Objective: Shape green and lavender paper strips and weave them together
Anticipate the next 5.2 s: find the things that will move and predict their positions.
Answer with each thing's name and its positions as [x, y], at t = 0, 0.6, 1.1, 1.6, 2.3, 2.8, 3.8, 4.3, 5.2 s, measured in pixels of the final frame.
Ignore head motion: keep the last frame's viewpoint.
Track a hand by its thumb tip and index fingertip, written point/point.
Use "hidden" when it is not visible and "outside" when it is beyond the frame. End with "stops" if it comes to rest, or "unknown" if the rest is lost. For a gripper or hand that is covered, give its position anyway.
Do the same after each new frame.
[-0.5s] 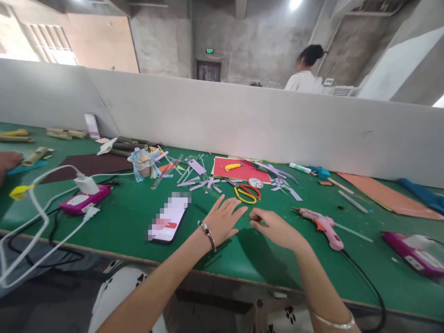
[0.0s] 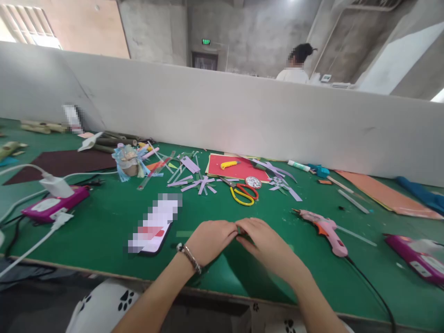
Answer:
long green paper strip: [237, 235] [238, 243] [250, 236] [229, 231] [232, 236] [232, 230] [232, 230] [231, 235] [229, 228]
left hand: [234, 234]/[232, 240] [226, 240]/[222, 245] [220, 226]/[218, 233] [227, 225]/[225, 233] [232, 228]/[231, 235] [229, 227]/[228, 229] [225, 219]/[224, 225] [230, 231]/[229, 239] [225, 220]/[222, 223]
right hand: [239, 237]/[236, 239] [247, 241]/[248, 252] [256, 239]/[263, 252] [228, 236]/[234, 252] [233, 237]/[232, 250] [234, 233]/[234, 247] [235, 234]/[239, 250] [231, 235]/[236, 252] [234, 230]/[234, 246]

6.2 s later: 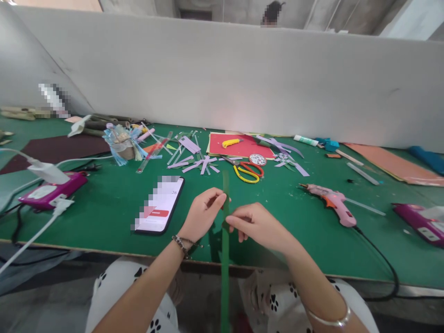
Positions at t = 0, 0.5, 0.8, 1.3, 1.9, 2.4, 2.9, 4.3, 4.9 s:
long green paper strip: [225, 245] [202, 260] [200, 264] [203, 264] [247, 207] [247, 205] [245, 201] [220, 244] [217, 254]
left hand: [226, 194]/[225, 207] [239, 207]/[233, 217] [241, 210]/[237, 221] [244, 214]/[236, 226] [244, 214]/[241, 230] [241, 212]/[238, 230] [239, 211]/[237, 225] [239, 209]/[241, 210] [244, 212]/[244, 227]
right hand: [228, 217]/[234, 234] [239, 200]/[242, 208] [237, 203]/[243, 213] [246, 194]/[251, 212] [264, 184]/[269, 204] [265, 185]/[259, 201] [242, 202]/[248, 217] [245, 197]/[253, 213] [237, 205]/[247, 225]

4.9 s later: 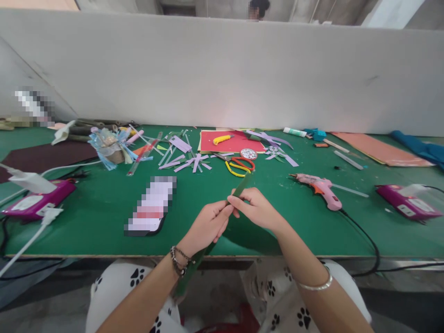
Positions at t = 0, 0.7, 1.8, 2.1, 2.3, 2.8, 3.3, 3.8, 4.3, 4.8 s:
long green paper strip: [210, 246] [209, 245] [238, 200] [239, 200] [239, 201] [238, 195] [236, 199] [243, 198] [258, 188] [244, 201]
left hand: [233, 204]/[235, 219] [231, 206]/[230, 218] [232, 209]/[229, 225] [232, 208]/[225, 227] [232, 208]/[223, 226] [230, 205]/[227, 222] [232, 208]/[230, 224] [233, 208]/[225, 225] [227, 205]/[222, 217] [231, 204]/[224, 212]
right hand: [227, 198]/[237, 217] [225, 198]/[237, 216] [246, 180]/[262, 199] [257, 172]/[271, 195] [262, 171]/[275, 194] [228, 196]/[239, 213] [236, 184]/[253, 200] [250, 176]/[271, 197] [267, 170]/[283, 193] [261, 186]/[241, 195]

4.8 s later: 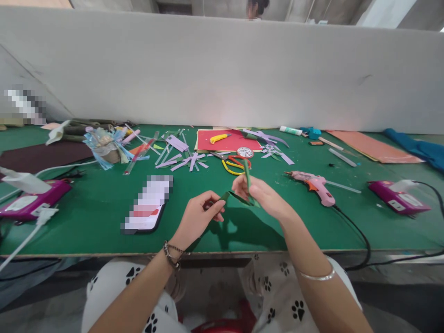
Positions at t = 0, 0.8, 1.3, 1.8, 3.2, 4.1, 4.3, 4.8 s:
long green paper strip: [239, 198] [234, 187] [222, 190] [224, 200] [236, 192] [218, 208] [221, 199] [231, 194]
left hand: [226, 201]/[220, 209] [228, 200]/[229, 222] [224, 200]/[227, 212] [229, 203]/[230, 214] [229, 208]/[227, 222] [227, 201]/[225, 217] [229, 200]/[225, 215] [232, 206]/[231, 220]
right hand: [254, 182]/[236, 192] [220, 193]/[216, 203] [220, 194]/[226, 202] [223, 192]/[226, 202] [243, 174]/[245, 185] [218, 192]/[227, 198] [221, 188]/[231, 195] [233, 179]/[234, 191]

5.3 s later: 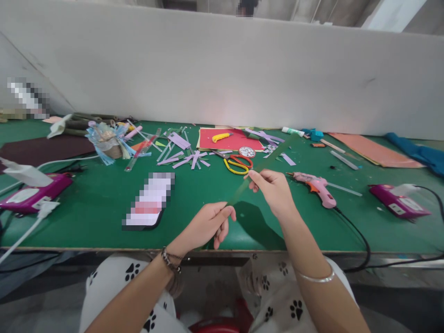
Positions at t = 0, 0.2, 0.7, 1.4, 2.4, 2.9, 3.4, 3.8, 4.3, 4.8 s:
long green paper strip: [243, 187] [245, 185] [251, 179] [226, 205] [238, 196] [225, 202] [205, 234] [203, 233] [234, 206] [220, 209]
left hand: [233, 207]/[233, 223] [230, 207]/[230, 221] [219, 201]/[214, 216] [233, 209]/[232, 218] [180, 179]/[176, 169] [228, 203]/[225, 217] [230, 205]/[223, 221] [228, 204]/[219, 224] [231, 204]/[234, 208] [226, 205]/[227, 215]
right hand: [247, 171]/[246, 183] [255, 166]/[257, 182] [271, 160]/[273, 176] [231, 184]/[248, 202] [258, 165]/[264, 187] [225, 190]/[235, 207] [273, 166]/[269, 177] [228, 210]/[231, 218] [235, 206]/[237, 213] [232, 190]/[236, 183]

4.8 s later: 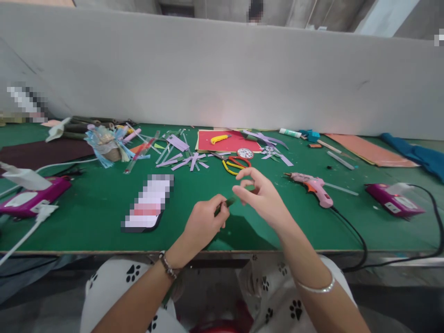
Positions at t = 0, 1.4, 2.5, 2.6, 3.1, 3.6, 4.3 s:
long green paper strip: [219, 210] [230, 198] [258, 185] [260, 183] [256, 176] [264, 205] [228, 202]
left hand: [224, 206]/[225, 216] [220, 204]/[221, 212] [207, 204]/[205, 212] [204, 201]/[202, 210] [200, 189]/[199, 197] [205, 196]/[204, 203] [221, 195]/[209, 216]
right hand: [230, 191]/[234, 184] [230, 187]/[253, 200] [300, 157]/[309, 179] [307, 155]/[316, 180] [300, 166]/[300, 171] [222, 202]/[217, 206] [222, 204]/[230, 210]

